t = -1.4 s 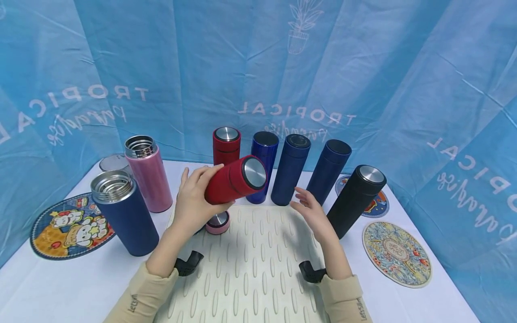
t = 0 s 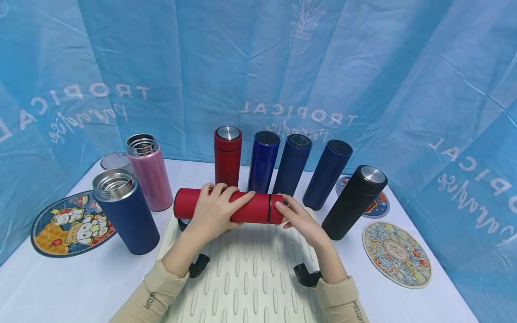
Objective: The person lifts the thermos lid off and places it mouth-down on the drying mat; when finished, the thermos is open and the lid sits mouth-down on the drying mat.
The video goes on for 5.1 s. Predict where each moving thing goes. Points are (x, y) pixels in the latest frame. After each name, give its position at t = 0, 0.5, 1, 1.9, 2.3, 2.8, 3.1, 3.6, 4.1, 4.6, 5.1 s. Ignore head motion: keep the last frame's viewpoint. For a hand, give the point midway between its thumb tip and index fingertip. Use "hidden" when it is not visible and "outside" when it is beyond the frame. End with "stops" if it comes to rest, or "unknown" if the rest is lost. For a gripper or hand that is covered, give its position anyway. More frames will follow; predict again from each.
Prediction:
right hand: (271, 200) (269, 202) (268, 206) (265, 212) (272, 199) (270, 203) (270, 205) (268, 211) (272, 204) (270, 208) (274, 197)

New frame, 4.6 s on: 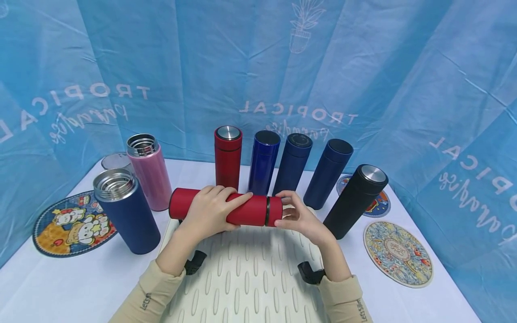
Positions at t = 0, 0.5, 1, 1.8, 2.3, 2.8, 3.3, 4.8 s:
right hand: (271, 208) (274, 197) (273, 204) (276, 201) (273, 204) (274, 198) (273, 204) (272, 211)

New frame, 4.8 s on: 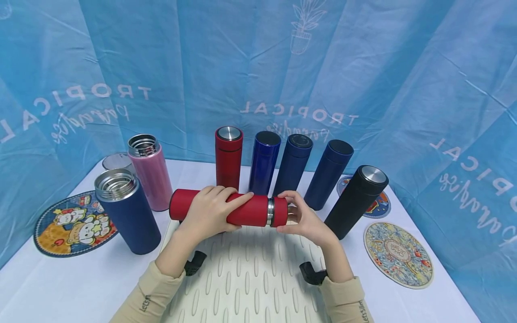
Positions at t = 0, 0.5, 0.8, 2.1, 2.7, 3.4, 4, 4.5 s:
red thermos body: (220, 207) (220, 206) (218, 194) (194, 173) (192, 170) stops
red lid with steel top: (280, 212) (285, 210) (286, 209) (284, 211) (283, 211) (282, 211) (261, 210) (245, 219)
left hand: (242, 211) (240, 208) (231, 191) (190, 165) (186, 160) stops
right hand: (272, 211) (278, 211) (279, 210) (277, 212) (276, 212) (275, 211) (251, 207) (238, 217)

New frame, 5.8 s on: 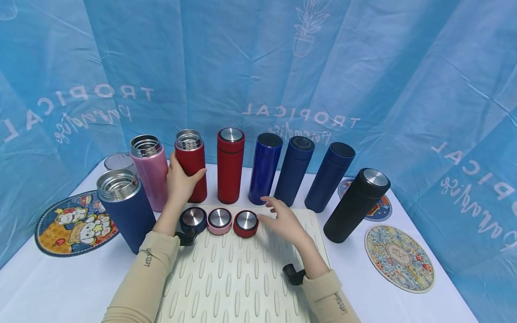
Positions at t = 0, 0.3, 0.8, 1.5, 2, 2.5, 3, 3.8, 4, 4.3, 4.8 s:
red lid with steel top: (231, 140) (231, 140) (231, 140) (231, 140) (231, 140) (231, 140) (230, 140) (232, 140) (232, 142) (229, 152) (240, 167)
right hand: (253, 206) (267, 203) (287, 204) (294, 207) (294, 209) stops

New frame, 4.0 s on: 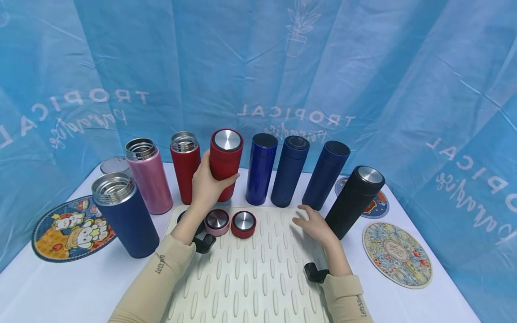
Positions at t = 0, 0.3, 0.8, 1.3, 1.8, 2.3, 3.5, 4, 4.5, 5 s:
red thermos body: (224, 177) (220, 180) (221, 182) (230, 193) (219, 205) (221, 210) (218, 213) stops
red lid with steel top: (227, 144) (225, 153) (236, 168) (255, 185) (271, 205) (276, 213) (273, 215) stops
left hand: (222, 162) (218, 169) (219, 180) (229, 191) (240, 204) (244, 210) (240, 212) stops

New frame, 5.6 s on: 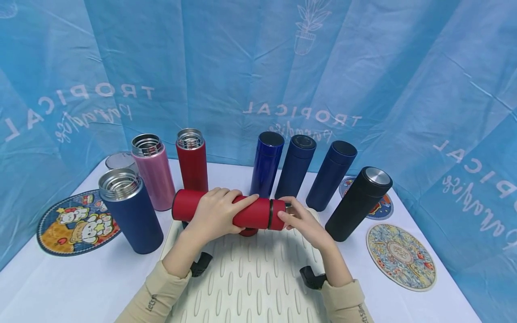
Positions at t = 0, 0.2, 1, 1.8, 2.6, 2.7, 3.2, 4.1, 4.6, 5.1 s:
red thermos body: (221, 209) (221, 210) (222, 210) (222, 211) (222, 211) (222, 211) (223, 210) (230, 177) (234, 173) (234, 177)
red lid with steel top: (278, 215) (279, 214) (278, 217) (279, 216) (281, 215) (281, 215) (286, 209) stops
left hand: (245, 211) (244, 211) (245, 212) (246, 213) (245, 212) (246, 212) (244, 210) (232, 172) stops
right hand: (273, 206) (271, 209) (272, 208) (272, 206) (272, 218) (273, 218) (280, 214) stops

